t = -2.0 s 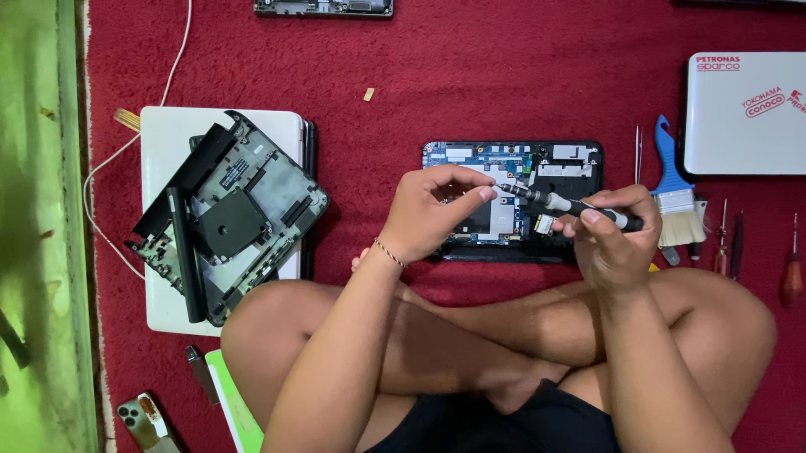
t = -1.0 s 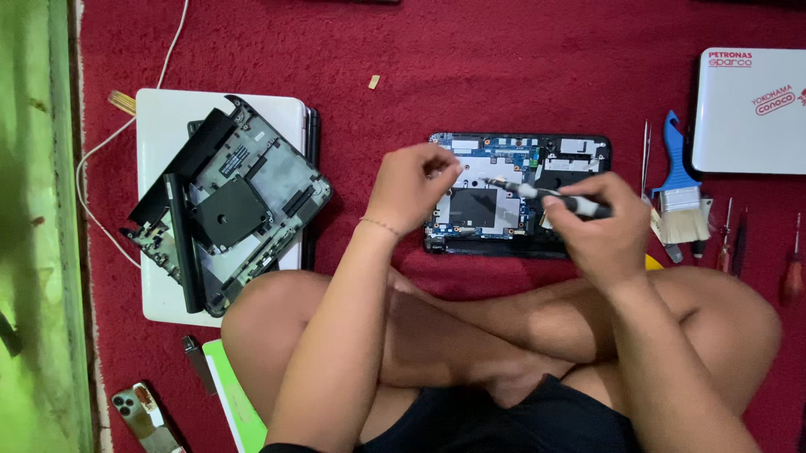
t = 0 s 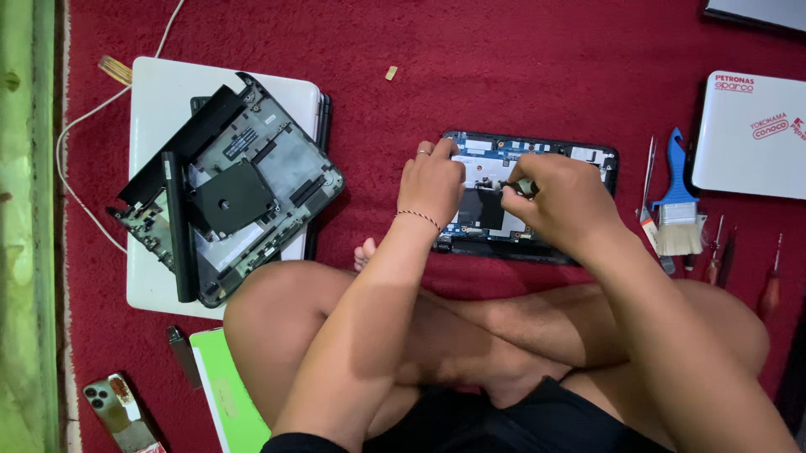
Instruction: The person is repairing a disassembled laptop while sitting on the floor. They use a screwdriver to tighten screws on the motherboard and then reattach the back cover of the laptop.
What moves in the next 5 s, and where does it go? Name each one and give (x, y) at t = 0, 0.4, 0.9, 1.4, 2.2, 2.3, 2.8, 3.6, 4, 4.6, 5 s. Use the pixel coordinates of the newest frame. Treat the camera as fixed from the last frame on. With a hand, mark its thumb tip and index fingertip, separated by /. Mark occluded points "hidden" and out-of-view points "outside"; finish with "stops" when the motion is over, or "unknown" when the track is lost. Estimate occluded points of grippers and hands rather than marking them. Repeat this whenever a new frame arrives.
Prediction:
black and silver precision screwdriver: (516, 189) (516, 186) (509, 182) (506, 183) (503, 183) (500, 180) (523, 188) (577, 220) (586, 218) stops
left hand: (456, 186)/(459, 184) (458, 186)/(461, 183) (457, 185)/(460, 183) (458, 185)/(460, 181) (462, 182)/(462, 178) (462, 182)/(463, 179) (461, 183)/(464, 179) (508, 172)/(513, 163) (522, 191)/(532, 175) (523, 199)/(533, 180) (522, 201)/(531, 182)
right hand: (511, 189)/(514, 182) (511, 185)/(516, 181) (501, 186)/(505, 182) (506, 186)/(492, 180) (506, 189)/(505, 153) (509, 185)/(509, 155) (521, 198)/(526, 177) (614, 223)/(613, 222) (623, 224)/(619, 221) stops

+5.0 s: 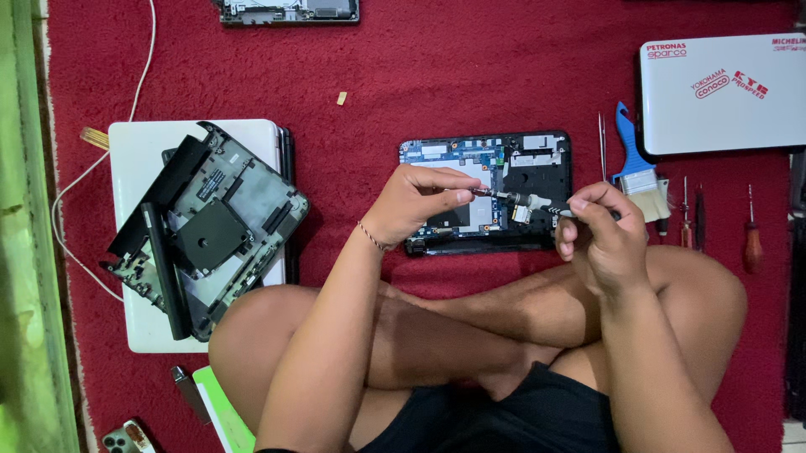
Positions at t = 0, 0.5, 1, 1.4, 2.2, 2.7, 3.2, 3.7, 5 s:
black and silver precision screwdriver: (544, 204) (544, 205) (537, 208) (542, 203) (549, 243) (559, 257) (567, 270) (574, 291) (536, 121)
left hand: (470, 198)/(476, 179) (471, 200)/(475, 180) (472, 197)/(474, 181) (470, 193)/(469, 182) (471, 238)/(469, 223) (479, 256)/(477, 240) (486, 267)/(484, 252) (507, 299)/(504, 281) (441, 145)/(443, 140)
right hand: (575, 201)/(574, 200) (576, 202)/(573, 201) (567, 203)/(566, 203) (568, 206)/(570, 204) (562, 251)/(572, 242) (576, 265)/(586, 253) (583, 276)/(594, 267) (596, 300)/(604, 294) (551, 114)/(567, 110)

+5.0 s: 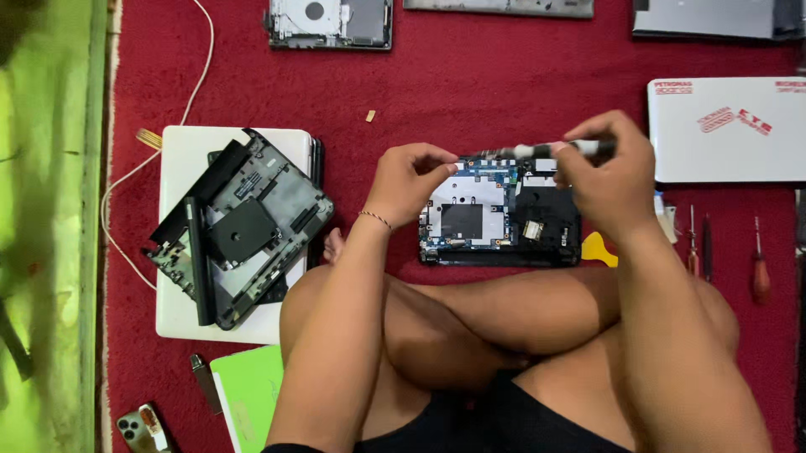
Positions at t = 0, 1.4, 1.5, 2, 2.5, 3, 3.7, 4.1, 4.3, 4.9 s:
black and silver precision screwdriver: (539, 152) (537, 169) (513, 183) (488, 202) (483, 203) (482, 204) (478, 204) (460, 196) hidden hidden
left hand: (454, 169)/(456, 165) (436, 177)/(439, 169) (436, 191)/(434, 181) (434, 199)/(428, 183) stops
right hand: (552, 147)/(566, 144) (540, 163)/(553, 157) (526, 179)/(536, 169) (490, 201)/(492, 197) (489, 203)/(490, 199) (484, 201)/(486, 199) (475, 211)/(486, 195) (456, 192)/(480, 185) (455, 194)/(475, 184) (458, 200)/(479, 189)

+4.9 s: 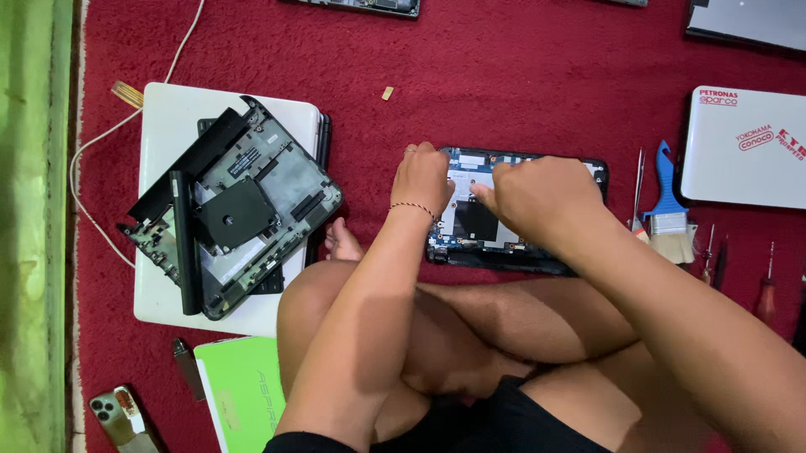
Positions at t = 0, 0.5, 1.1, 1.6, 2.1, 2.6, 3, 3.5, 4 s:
black and silver precision screwdriver: hidden hidden (487, 195) (487, 194) (486, 193) (517, 187) (592, 194) stops
left hand: (445, 180)/(440, 168) (430, 150)/(436, 138) (438, 143)/(443, 137) (444, 147)/(449, 140) (449, 144)/(452, 138) (464, 149)/(469, 138) (502, 182)/(503, 175) stops
right hand: (485, 196)/(508, 184) (489, 194)/(510, 184) (492, 195)/(508, 183) (489, 193)/(506, 179) (486, 194)/(510, 175) (519, 191)/(531, 184) (603, 191)/(633, 197) (598, 191)/(627, 196) (597, 194)/(624, 195)

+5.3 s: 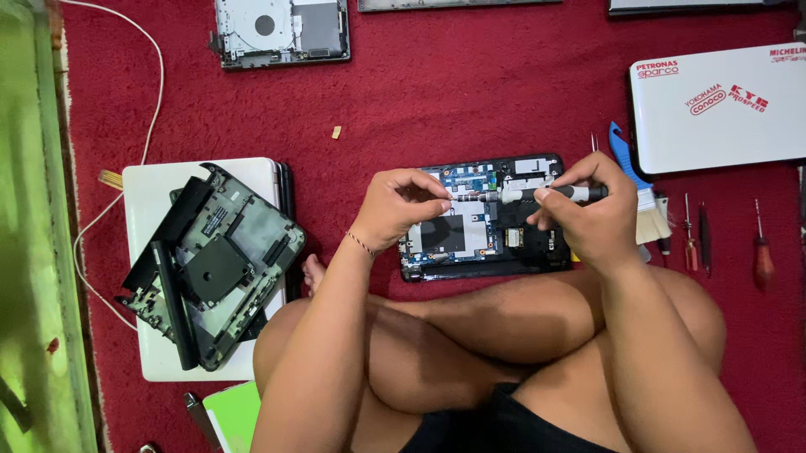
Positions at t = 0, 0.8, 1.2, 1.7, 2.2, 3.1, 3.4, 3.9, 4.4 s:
black and silver precision screwdriver: (529, 195) (467, 187) (456, 177) (442, 173) (444, 174) (452, 183) (467, 208) (468, 208) (475, 199)
left hand: (451, 209)/(448, 190) (477, 201)/(480, 189) (461, 186)/(465, 186) (452, 178)/(456, 184) (453, 180)/(458, 184) (458, 192)/(460, 201) (472, 223)/(474, 226) (476, 219)/(478, 222) (481, 218)/(481, 213)
right hand: (538, 190)/(557, 183) (494, 196)/(503, 184) (495, 244)/(504, 213) (521, 254)/(522, 231) (513, 252)/(515, 235) (507, 252)/(525, 239) (515, 250)/(523, 244) (517, 244)/(520, 243) (499, 238)/(500, 211)

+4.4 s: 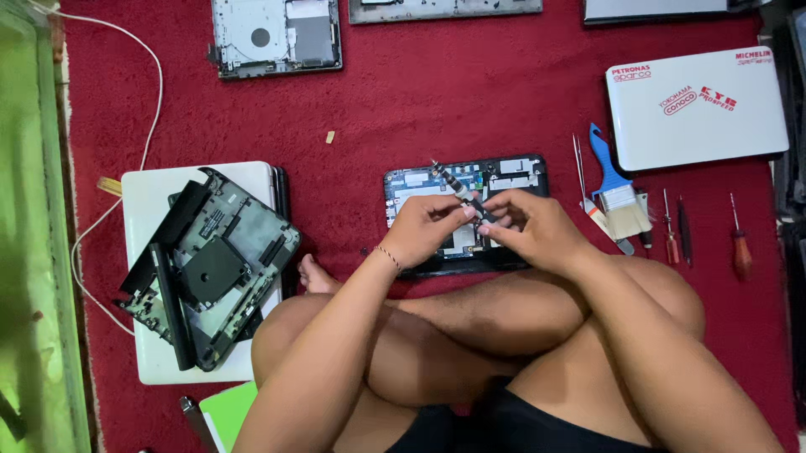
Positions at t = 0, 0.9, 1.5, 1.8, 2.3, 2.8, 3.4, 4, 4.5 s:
black and silver precision screwdriver: (463, 195) (564, 239) (540, 245) (536, 245) (534, 246) (532, 244) (530, 246) stops
left hand: (469, 213)/(470, 209) (486, 249)/(496, 241) stops
right hand: (487, 232)/(487, 206) (574, 236)/(587, 228) (541, 241)/(548, 239) (540, 243)/(546, 240) (536, 244)/(542, 238) (539, 252)/(547, 239) (529, 248)/(553, 238) (523, 260)/(534, 241) (525, 254)/(551, 243)

